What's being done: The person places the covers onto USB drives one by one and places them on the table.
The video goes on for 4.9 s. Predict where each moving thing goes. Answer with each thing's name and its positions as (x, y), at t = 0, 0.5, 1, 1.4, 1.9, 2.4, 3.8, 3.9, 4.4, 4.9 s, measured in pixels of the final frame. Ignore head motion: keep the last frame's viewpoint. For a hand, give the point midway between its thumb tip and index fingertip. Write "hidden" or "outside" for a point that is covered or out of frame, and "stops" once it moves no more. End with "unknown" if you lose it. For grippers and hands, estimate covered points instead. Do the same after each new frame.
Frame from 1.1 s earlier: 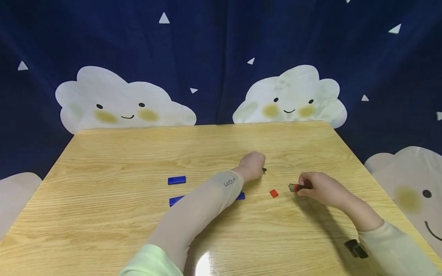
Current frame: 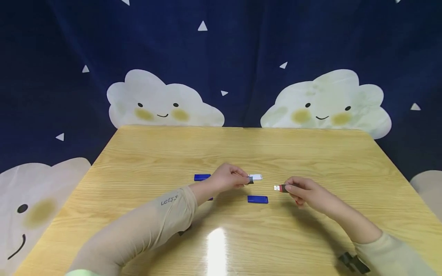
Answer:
black USB drive with red trim: (285, 189) (275, 188) (272, 189) (267, 189) (266, 191) (265, 191) (292, 179) (297, 179) (307, 176) (307, 177)
black USB cap: (250, 180) (247, 186) (248, 187) (252, 189) (256, 190) (257, 192) (280, 180) (285, 178) (299, 176) (301, 178)
left hand: (251, 180) (247, 185) (249, 186) (253, 188) (256, 190) (257, 191) (281, 184) (286, 181) (297, 178) (296, 176)
right hand: (287, 190) (278, 189) (274, 189) (270, 189) (268, 191) (267, 192) (294, 183) (300, 181) (312, 179) (315, 177)

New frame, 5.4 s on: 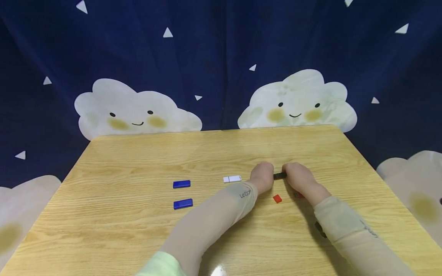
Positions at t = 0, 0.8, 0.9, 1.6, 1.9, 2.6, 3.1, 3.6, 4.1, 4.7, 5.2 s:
red USB drive: (298, 195) (298, 195) (298, 195) (302, 194) (301, 195) (278, 191) (255, 190) (243, 191) (239, 193) (236, 196) (237, 197)
red USB cap: (277, 199) (277, 199) (277, 199) (264, 194) (254, 196) (238, 191) (229, 191) (230, 194) (231, 194) (234, 195) (236, 196)
left hand: (270, 177) (277, 197) (278, 199) (265, 199) (256, 199) (240, 190) (232, 191) (232, 190) (233, 192) (235, 194) (236, 195)
right hand: (288, 175) (299, 175) (301, 176) (302, 192) (302, 195) (281, 190) (259, 188) (247, 188) (244, 190) (241, 192) (242, 193)

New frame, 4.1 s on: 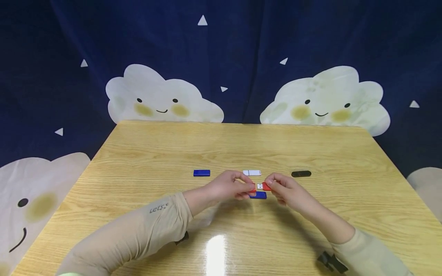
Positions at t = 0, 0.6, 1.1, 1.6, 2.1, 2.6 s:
red USB drive: (267, 187) (263, 190) (266, 191) (264, 195) (259, 202) (288, 193)
red USB cap: (253, 189) (256, 190) (259, 190) (257, 195) (252, 202) (276, 192)
left hand: (256, 187) (258, 189) (260, 189) (259, 192) (254, 198) (278, 195)
right hand: (267, 185) (265, 187) (266, 188) (266, 192) (258, 198) (287, 195)

